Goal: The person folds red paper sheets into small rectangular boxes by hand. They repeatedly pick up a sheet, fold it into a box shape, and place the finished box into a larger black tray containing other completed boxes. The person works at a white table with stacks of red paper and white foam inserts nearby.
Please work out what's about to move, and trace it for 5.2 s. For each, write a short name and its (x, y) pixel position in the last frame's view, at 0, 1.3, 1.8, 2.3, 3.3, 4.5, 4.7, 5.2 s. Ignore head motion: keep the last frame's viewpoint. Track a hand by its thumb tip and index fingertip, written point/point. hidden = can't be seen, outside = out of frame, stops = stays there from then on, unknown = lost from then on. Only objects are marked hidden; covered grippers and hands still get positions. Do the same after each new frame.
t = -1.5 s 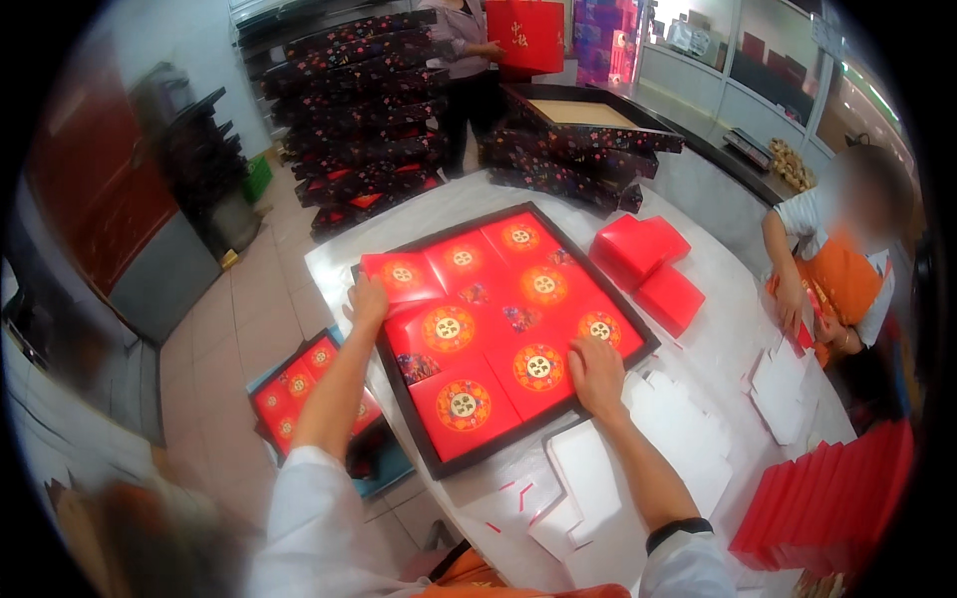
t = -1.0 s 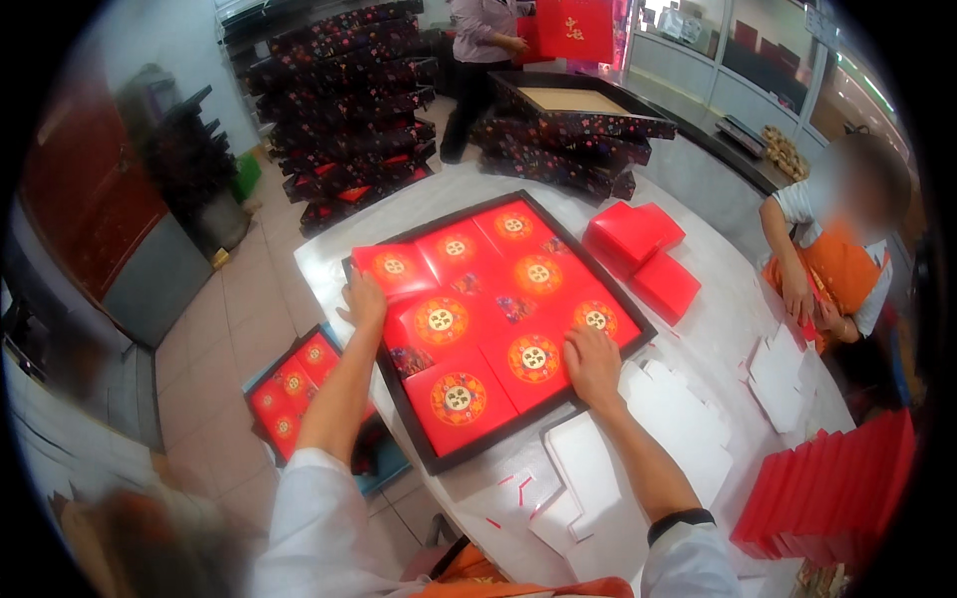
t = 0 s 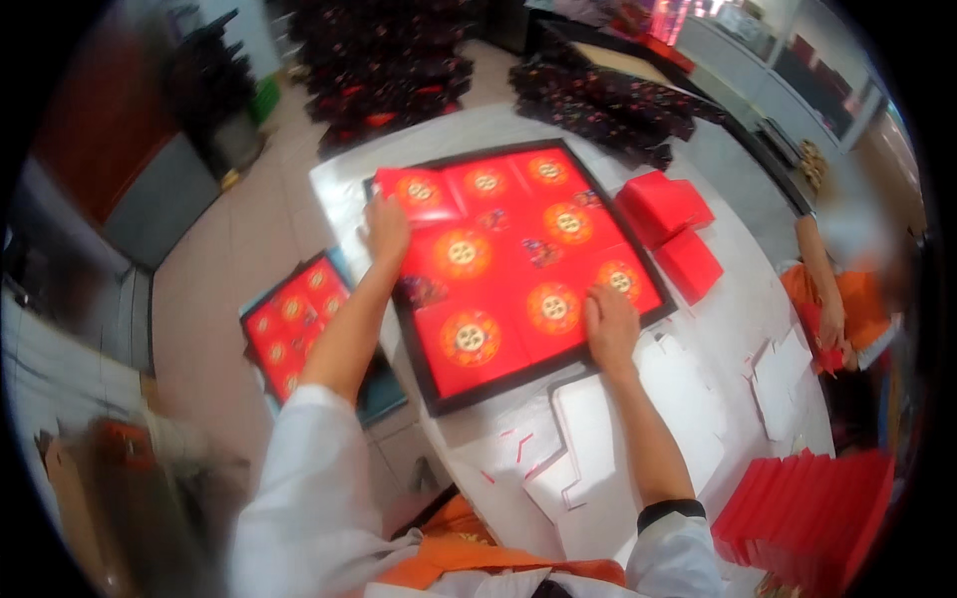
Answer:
left hand: (394, 203)/(378, 195) (389, 188)/(379, 180) (388, 187)/(382, 192) (376, 189)/(374, 193) (383, 200)/(370, 191) (446, 220)/(439, 195) (467, 255)/(458, 223) (460, 258)/(448, 227)

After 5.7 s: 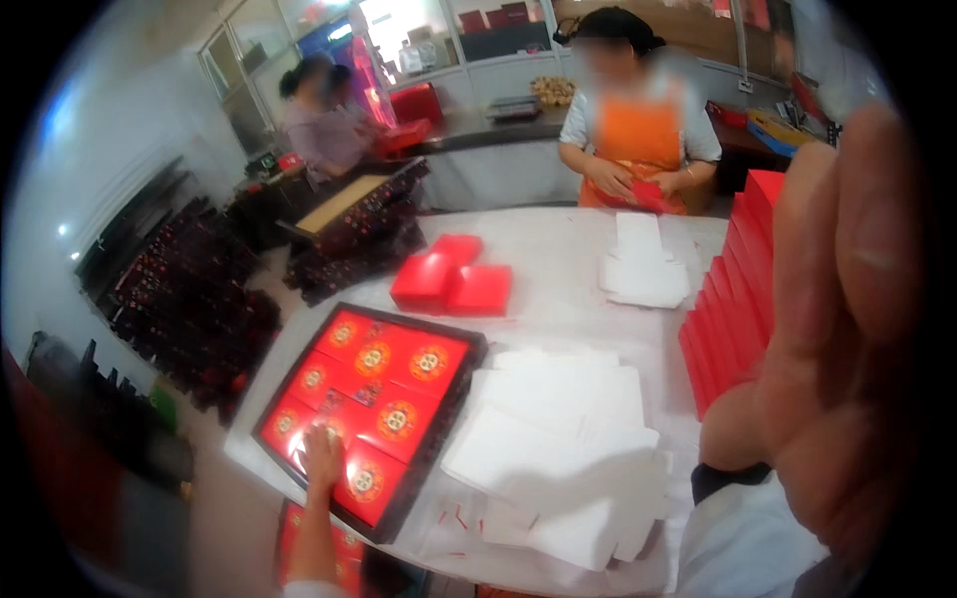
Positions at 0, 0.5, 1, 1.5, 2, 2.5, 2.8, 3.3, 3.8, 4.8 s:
left hand: (344, 433)/(326, 418) (353, 427)/(333, 412) (348, 431)/(330, 417) (347, 445)/(331, 429) (355, 433)/(339, 418) (381, 430)/(362, 411) (388, 434)/(372, 413) (380, 444)/(369, 420) (372, 448)/(367, 425) (423, 420)/(392, 398)
right hand: (773, 570)/(901, 383) (516, 396)/(515, 353) (518, 433)/(514, 402) (522, 450)/(518, 417) (525, 433)/(520, 402) (535, 427)/(528, 401) (536, 428)/(527, 402) (477, 419)/(471, 397) (467, 426)/(459, 409) (468, 425)/(459, 409)

